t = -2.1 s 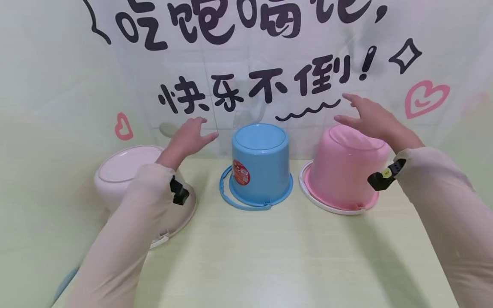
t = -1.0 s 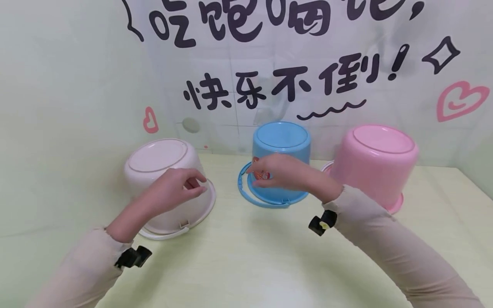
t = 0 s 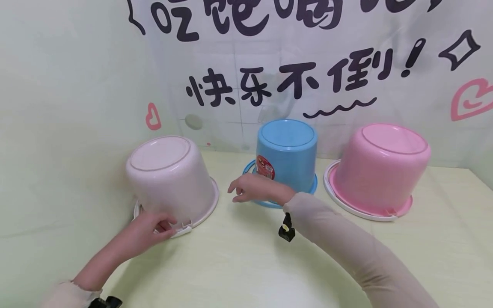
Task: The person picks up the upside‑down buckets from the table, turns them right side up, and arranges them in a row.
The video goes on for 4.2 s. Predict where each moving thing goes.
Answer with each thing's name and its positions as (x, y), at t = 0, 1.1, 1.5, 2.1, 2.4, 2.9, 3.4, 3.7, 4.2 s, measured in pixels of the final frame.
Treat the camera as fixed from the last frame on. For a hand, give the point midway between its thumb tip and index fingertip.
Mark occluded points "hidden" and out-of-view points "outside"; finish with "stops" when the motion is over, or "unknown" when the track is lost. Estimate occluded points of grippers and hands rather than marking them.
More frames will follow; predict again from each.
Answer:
pale pinkish-beige bucket: (171, 184) (171, 184) (171, 183) (171, 173) (174, 167) (174, 151) (175, 152) (178, 152) (183, 159)
left hand: (171, 228) (160, 237) (159, 237) (151, 228) (148, 217) (145, 203) (140, 189) (136, 179) (137, 167)
right hand: (224, 197) (211, 197) (211, 198) (209, 194) (210, 188) (212, 170) (211, 152) (209, 140) (208, 130)

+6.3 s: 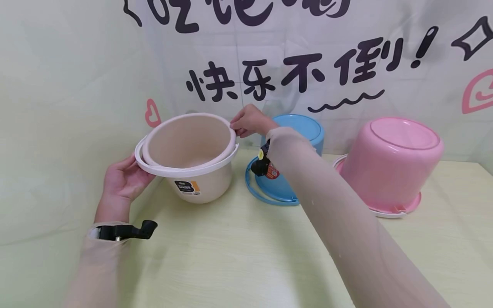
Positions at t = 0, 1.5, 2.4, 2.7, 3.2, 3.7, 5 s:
left hand: (135, 150) (141, 163) unknown
right hand: (223, 126) (224, 127) (228, 133) (239, 139) (279, 154) (308, 168) (315, 184)

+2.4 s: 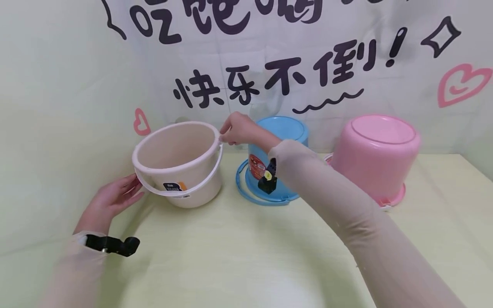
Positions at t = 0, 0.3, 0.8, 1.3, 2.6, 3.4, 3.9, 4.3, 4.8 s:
right hand: (213, 137) (224, 143) (262, 155) (291, 167) (302, 183) (303, 186) (306, 185) (305, 186) (302, 185)

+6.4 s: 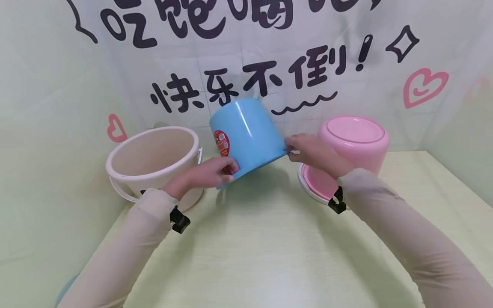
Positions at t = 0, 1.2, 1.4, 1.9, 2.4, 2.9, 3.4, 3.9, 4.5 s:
blue bucket: (247, 140) (259, 152) (261, 153) (259, 158) (250, 155) (247, 155) (248, 158) stops
left hand: (229, 177) (220, 157) (217, 158) (209, 160) (199, 161) (200, 162) (202, 160) (203, 161) (205, 167)
right hand: (283, 153) (258, 109) (250, 109) (241, 115) (260, 121) (271, 123) (273, 125) stops

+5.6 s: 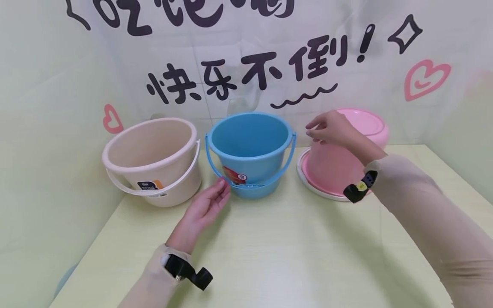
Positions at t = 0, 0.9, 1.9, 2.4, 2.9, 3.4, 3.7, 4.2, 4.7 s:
bright pink bucket: (344, 155) (344, 155) (344, 155) (344, 155) (345, 153) (348, 148) (351, 145) (353, 140) (356, 136)
left hand: (218, 181) (295, 183) (332, 184) (327, 199) (324, 189) (326, 183) (328, 180) (332, 175) (336, 173)
right hand: (300, 132) (347, 161) (369, 181) (368, 183) (367, 182) (369, 182) (376, 180) (386, 173) (395, 164)

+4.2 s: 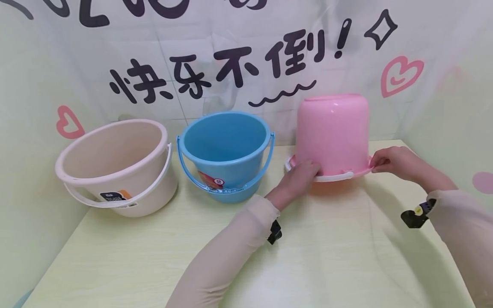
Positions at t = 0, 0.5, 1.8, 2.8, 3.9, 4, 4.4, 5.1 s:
bright pink bucket: (333, 138) (335, 134) (335, 140) (340, 156) (344, 150) (341, 150) (344, 152) (339, 159)
left hand: (311, 176) (315, 174) (318, 160) (312, 153) (294, 145) (292, 145) (289, 143) (283, 141)
right hand: (365, 171) (372, 163) (376, 125) (353, 112) (366, 121) unknown

